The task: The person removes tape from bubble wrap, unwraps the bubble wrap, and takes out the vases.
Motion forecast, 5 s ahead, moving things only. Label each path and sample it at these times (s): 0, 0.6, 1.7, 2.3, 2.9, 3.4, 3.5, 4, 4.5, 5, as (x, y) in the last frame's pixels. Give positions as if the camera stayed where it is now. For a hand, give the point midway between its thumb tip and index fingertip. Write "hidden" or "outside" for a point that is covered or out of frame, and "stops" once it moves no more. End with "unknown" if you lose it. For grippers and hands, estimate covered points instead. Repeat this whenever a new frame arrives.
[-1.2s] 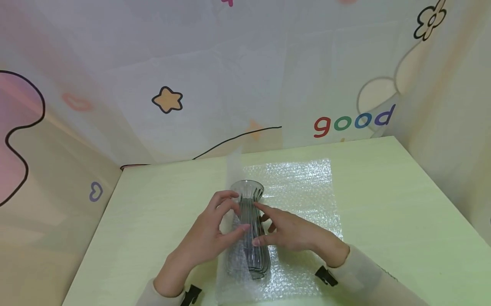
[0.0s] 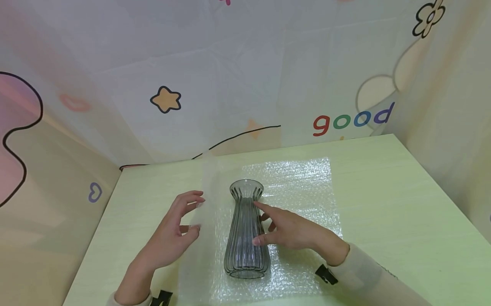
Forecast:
gray ribbed glass vase: (247, 230) (247, 230) (247, 230) (247, 230) (247, 230) (247, 230) (247, 230) (249, 230) (260, 230) (264, 229)
left hand: (207, 209) (195, 217) (175, 236) (184, 249) (205, 245) (219, 239) (222, 235) (242, 215) (254, 216) (260, 216)
right hand: (255, 215) (251, 217) (251, 217) (251, 217) (251, 217) (251, 216) (251, 217) (256, 216) (273, 218) (275, 218)

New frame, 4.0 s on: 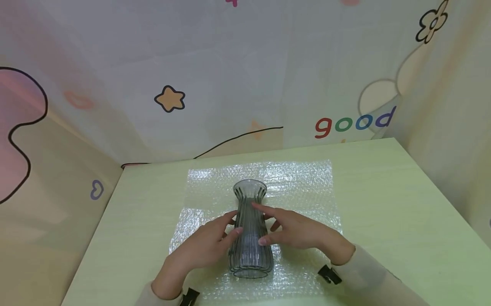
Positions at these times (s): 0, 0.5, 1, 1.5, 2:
gray ribbed glass vase: (251, 230) (261, 230) (265, 230) stops
left hand: (244, 215) (255, 216) (262, 216) stops
right hand: (258, 217) (274, 219) stops

